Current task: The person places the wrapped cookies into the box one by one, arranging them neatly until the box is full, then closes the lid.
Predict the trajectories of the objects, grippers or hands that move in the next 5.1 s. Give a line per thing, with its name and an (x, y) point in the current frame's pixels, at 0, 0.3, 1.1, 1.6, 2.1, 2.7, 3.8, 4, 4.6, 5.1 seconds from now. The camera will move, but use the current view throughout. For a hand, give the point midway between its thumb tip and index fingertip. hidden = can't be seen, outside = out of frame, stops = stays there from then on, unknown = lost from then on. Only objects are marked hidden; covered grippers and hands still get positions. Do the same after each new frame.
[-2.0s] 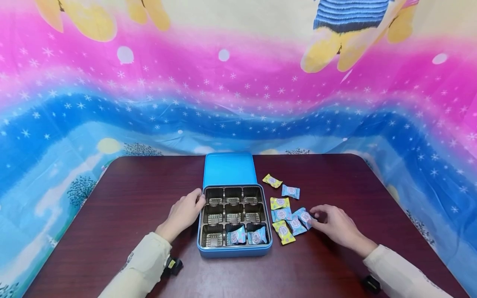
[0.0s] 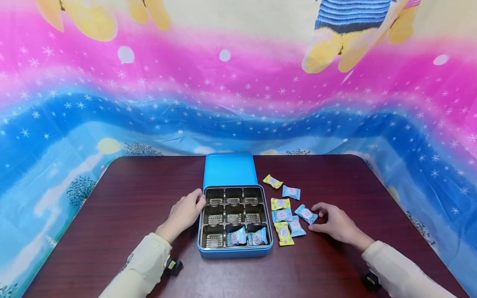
blue wrapped cookie: (306, 214) (306, 213) (307, 213) (308, 209) (308, 206) (302, 206) (283, 211) (280, 213) (271, 217) (265, 221)
right hand: (313, 221) (315, 219) (316, 218) (318, 216) (318, 211) (312, 211) (292, 217) (289, 218) (281, 221) (275, 224)

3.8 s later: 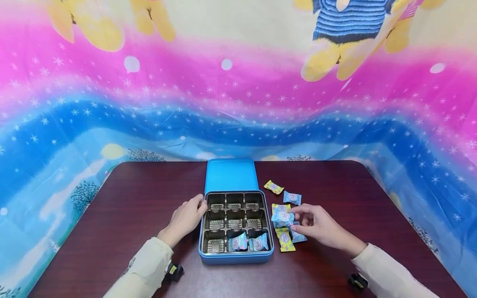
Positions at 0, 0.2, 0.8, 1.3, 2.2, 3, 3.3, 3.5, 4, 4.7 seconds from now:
blue wrapped cookie: (283, 217) (280, 219) (271, 222) (266, 226) (252, 225) (238, 229) (231, 234) (228, 236) (222, 240) (215, 243)
right hand: (293, 222) (290, 224) (281, 226) (275, 230) (261, 228) (246, 234) (240, 236) (237, 238) (229, 242) (223, 244)

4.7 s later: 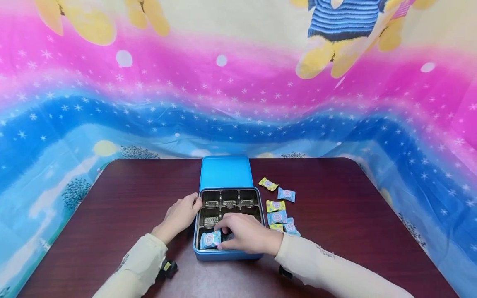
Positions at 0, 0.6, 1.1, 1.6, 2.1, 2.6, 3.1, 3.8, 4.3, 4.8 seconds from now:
right hand: (218, 240) (213, 240) (213, 241) (213, 240) (217, 233) (226, 230) (237, 221) (252, 214) (265, 216) (274, 222)

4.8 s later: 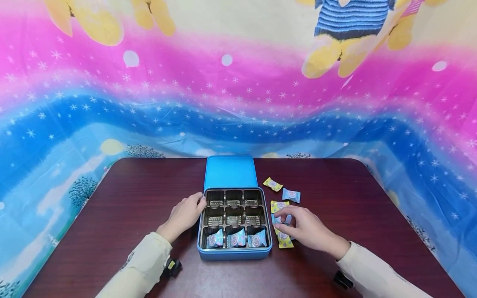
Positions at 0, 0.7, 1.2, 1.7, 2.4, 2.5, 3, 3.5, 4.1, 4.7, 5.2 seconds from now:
yellow wrapped cookie: (284, 238) (284, 238) (282, 235) (283, 233) (283, 235) (284, 235) (285, 236) (286, 235) (288, 232) (289, 229) (289, 227)
right hand: (278, 223) (290, 239) (287, 244) (290, 242) (292, 238) (292, 237) (292, 236) (294, 234) (296, 232) (298, 229) (298, 226)

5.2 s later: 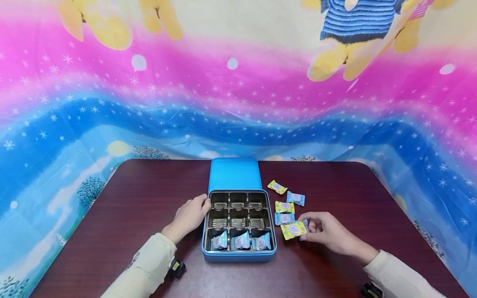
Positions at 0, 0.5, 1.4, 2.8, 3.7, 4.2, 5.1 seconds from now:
yellow wrapped cookie: (294, 230) (292, 225) (282, 220) (270, 215) (262, 217) stops
right hand: (302, 230) (301, 226) (291, 221) (279, 215) (270, 217) (267, 217) (264, 217)

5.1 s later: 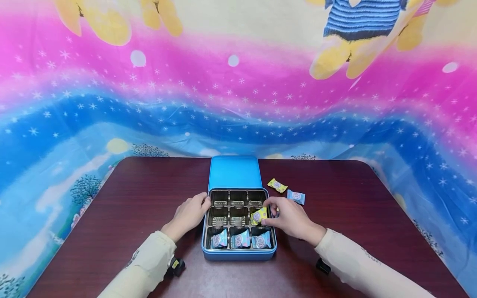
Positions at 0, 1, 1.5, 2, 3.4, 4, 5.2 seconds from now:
right hand: (264, 216) (265, 217) (269, 215) (274, 214) (291, 210) (293, 209) (294, 207)

